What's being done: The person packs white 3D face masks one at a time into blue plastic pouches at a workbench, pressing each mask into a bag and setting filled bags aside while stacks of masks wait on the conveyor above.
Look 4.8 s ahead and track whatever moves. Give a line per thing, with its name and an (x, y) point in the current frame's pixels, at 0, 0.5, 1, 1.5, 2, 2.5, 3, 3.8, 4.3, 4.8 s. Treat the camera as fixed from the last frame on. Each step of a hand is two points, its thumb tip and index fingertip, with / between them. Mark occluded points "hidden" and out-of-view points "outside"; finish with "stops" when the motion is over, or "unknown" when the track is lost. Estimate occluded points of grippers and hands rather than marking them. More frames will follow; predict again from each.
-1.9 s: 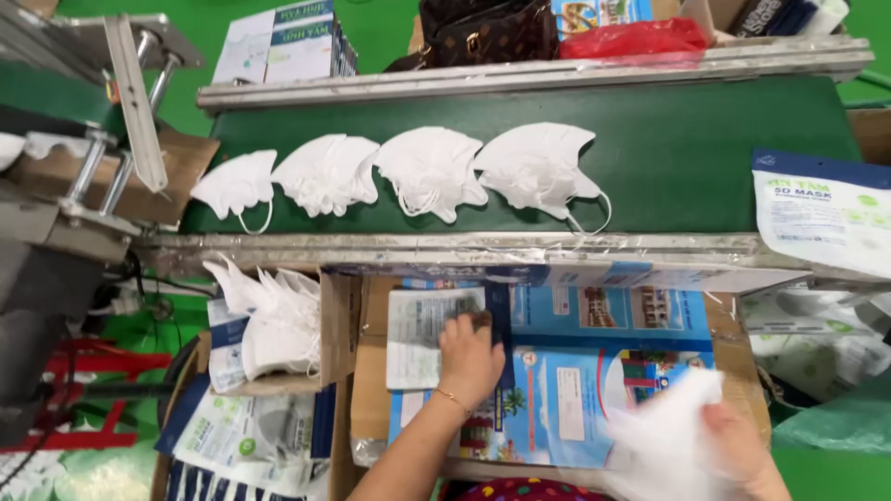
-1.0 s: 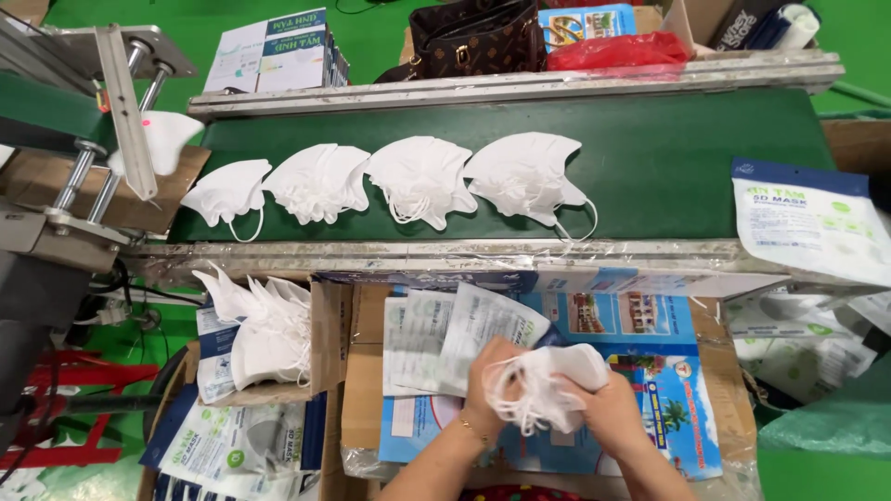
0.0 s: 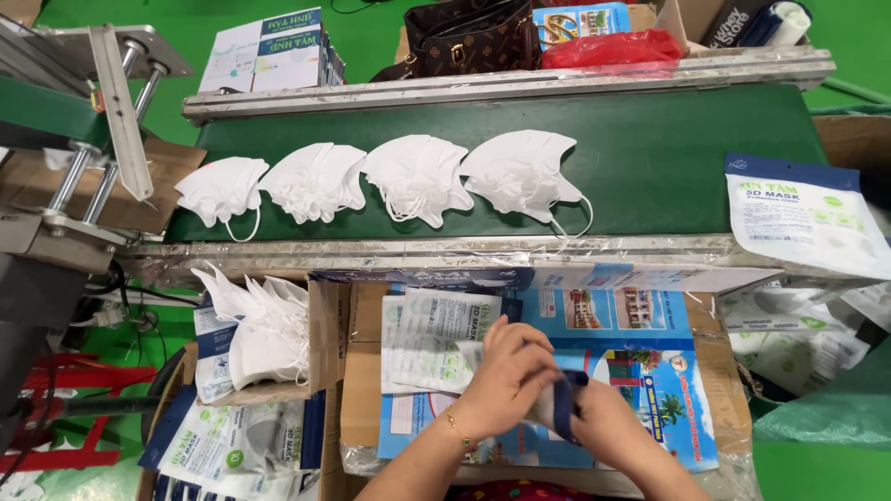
stack of white masks: (519, 174) (519, 174) (519, 174) (540, 156) (567, 354) (565, 372) (697, 410) hidden hidden hidden
blue and white mask pouch: (546, 401) (538, 412) (556, 368) outside outside hidden hidden hidden hidden hidden
blue and white mask pouch: (451, 340) (451, 340) (451, 340) (451, 340) (451, 340) (451, 340) (426, 339) (430, 360) (489, 386) (531, 398)
left hand: (549, 374)/(544, 368) (549, 388)/(548, 378) (532, 321)/(533, 316) (522, 184)/(521, 156) (539, 369)/(531, 294) (544, 389)/(570, 341) (502, 363)/(499, 344) (528, 373)/(520, 366) (539, 367)/(530, 340) (537, 376)/(530, 371)
right hand: (557, 413)/(558, 402) (565, 393)/(557, 384) (615, 377)/(618, 378) (661, 359)/(649, 347) (584, 383)/(601, 342) (559, 394)/(562, 366) (654, 390)/(635, 380) unknown

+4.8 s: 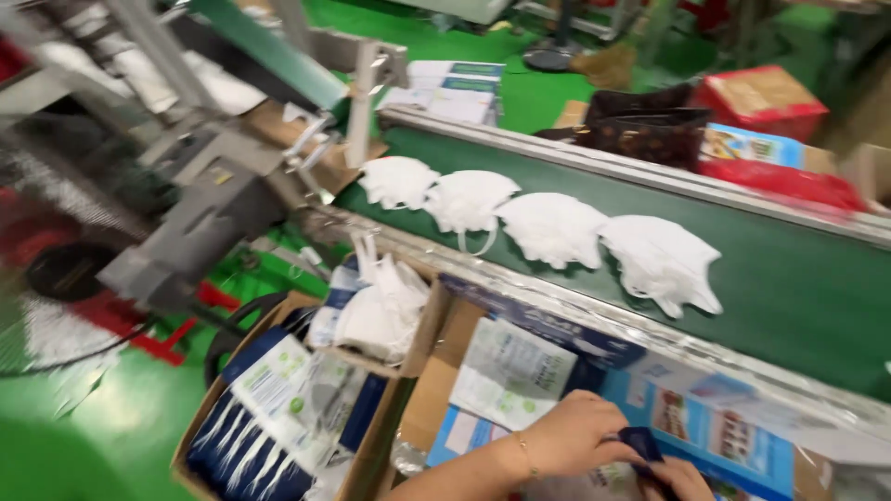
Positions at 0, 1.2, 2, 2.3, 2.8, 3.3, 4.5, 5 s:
stack of white masks: (661, 262) (743, 302) (671, 460) (672, 496) (675, 440) (653, 447) hidden hidden
blue and white mask pouch: (613, 473) (887, 385) stops
blue and white mask pouch: (522, 376) (522, 376) (522, 376) (522, 376) (520, 375) (600, 381) outside (581, 480)
left hand: (630, 453)/(621, 446) (674, 310)/(672, 292) (626, 481)/(667, 422) (583, 419)/(599, 391) (560, 396)/(559, 380) (603, 425)/(597, 419) (619, 494)/(613, 480) (592, 469)/(594, 459)
right hand: (642, 475)/(655, 462) (744, 487)/(732, 455) (623, 484)/(644, 448) outside (670, 488)/(674, 457) (631, 463)/(640, 442) outside (611, 498)/(613, 495)

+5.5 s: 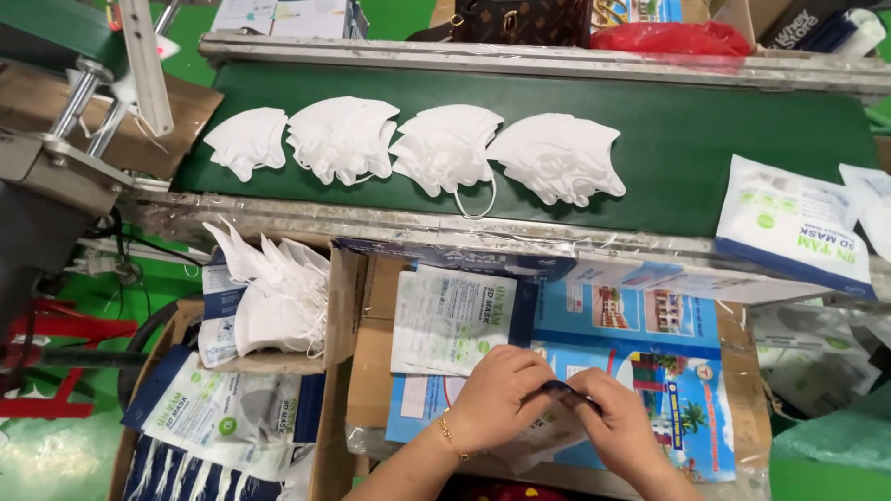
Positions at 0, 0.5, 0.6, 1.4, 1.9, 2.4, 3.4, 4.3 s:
stack of white masks: (557, 159) (557, 159) (557, 159) (604, 327) (563, 390) (589, 387) (579, 378) (573, 399)
blue and white mask pouch: (546, 424) (570, 373) (679, 306) outside stops
blue and white mask pouch: (459, 321) (459, 321) (459, 321) (459, 321) (459, 321) (459, 321) (445, 322) (504, 341)
left hand: (546, 401)/(547, 389) (526, 326)/(528, 319) (525, 271)/(521, 254) (566, 338)/(570, 300) (552, 399)/(557, 326) (550, 383)/(571, 347) (523, 334)/(512, 313) (560, 376)/(549, 369)
right hand: (570, 407)/(568, 392) (630, 385)/(630, 373) (700, 357)/(686, 347) (641, 343)/(624, 317) (571, 399)/(570, 369) (598, 390)/(592, 369) (603, 393)/(590, 364) (583, 386)/(586, 369)

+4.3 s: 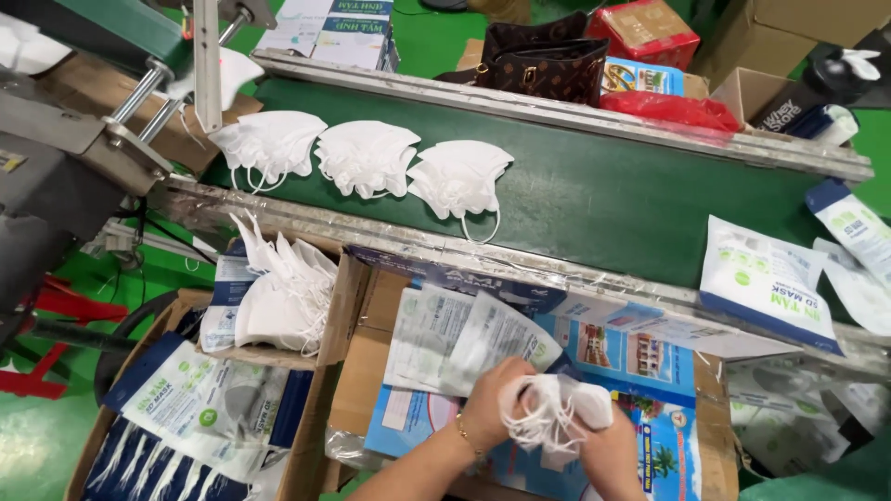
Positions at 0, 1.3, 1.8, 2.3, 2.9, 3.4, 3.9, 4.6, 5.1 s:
stack of white masks: (458, 178) (458, 178) (458, 178) (628, 283) (580, 397) (578, 426) (613, 391) (586, 402) hidden
blue and white mask pouch: (498, 351) (521, 443) (713, 329) (822, 225) stops
blue and white mask pouch: (429, 334) (429, 334) (429, 334) (429, 334) (429, 334) (429, 334) (463, 337) (509, 358) (544, 423)
left hand: (546, 395)/(536, 387) (556, 417)/(552, 407) (577, 281)/(574, 237) (585, 307)/(592, 295) (549, 407)/(566, 331) (541, 413)/(574, 379) (509, 372)/(511, 360) (548, 401)/(536, 395) (554, 395)/(552, 393)
right hand: (566, 411)/(571, 396) (564, 432)/(566, 409) (695, 399)/(679, 376) (657, 390)/(650, 359) (579, 417)/(590, 393) (567, 435)/(567, 410) (626, 405)/(627, 386) (571, 403)/(574, 391) (550, 448)/(546, 431)

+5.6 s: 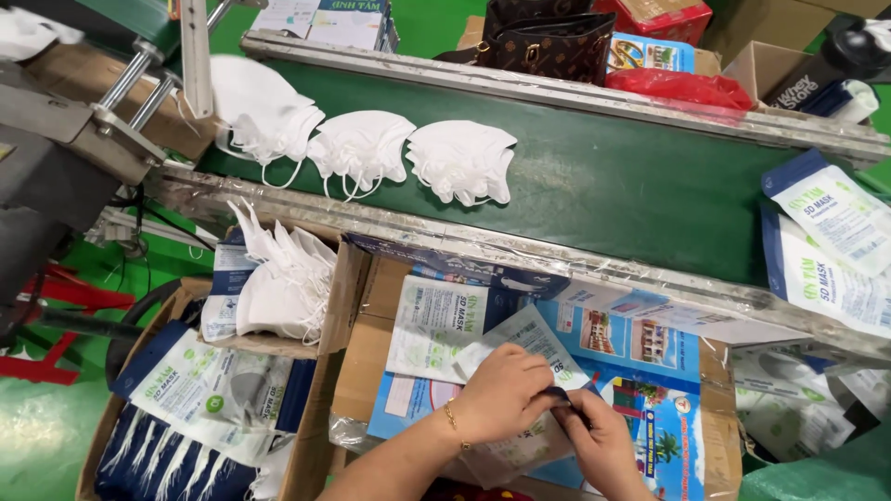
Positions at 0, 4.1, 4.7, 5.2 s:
bunch of white masks: (278, 299) (146, 333) (471, 325) (538, 340)
left hand: (553, 402)/(542, 392) (169, 342)/(112, 283) (445, 324)/(438, 286) (507, 343)/(500, 319)

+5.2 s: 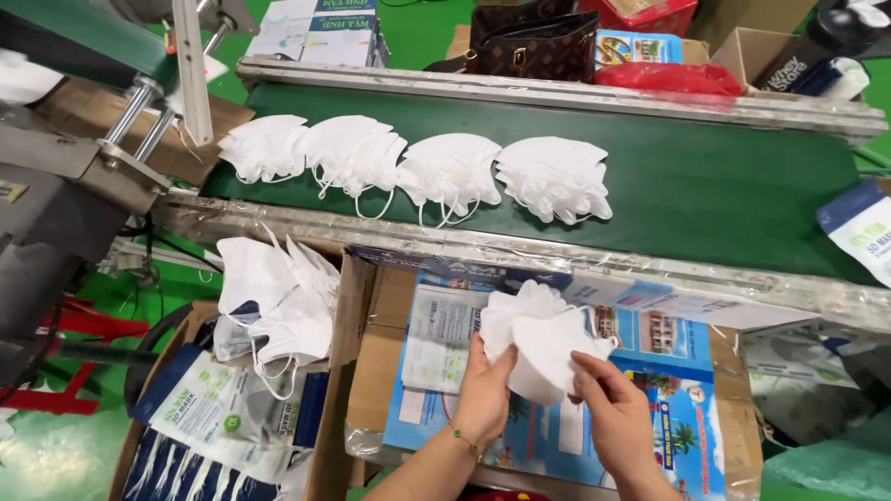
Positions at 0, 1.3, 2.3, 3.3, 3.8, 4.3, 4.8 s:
bunch of white masks: (543, 341) (612, 410) (575, 414) (574, 388) (589, 378) hidden hidden
blue and white mask pouch: (445, 338) (445, 338) (445, 338) (456, 331) (507, 346) (541, 413) (535, 419)
left hand: (514, 345)/(505, 323) (529, 362)/(539, 338) (319, 313)/(329, 304) (500, 345)/(496, 323) (549, 376)/(538, 376) (568, 389)/(564, 384) (557, 380)/(557, 371)
right hand: (581, 373)/(575, 353) (624, 407)/(616, 393) (609, 409)/(604, 365) (593, 419)/(585, 387) (570, 377)/(576, 365) (566, 431)/(558, 419) (569, 424)/(572, 405)

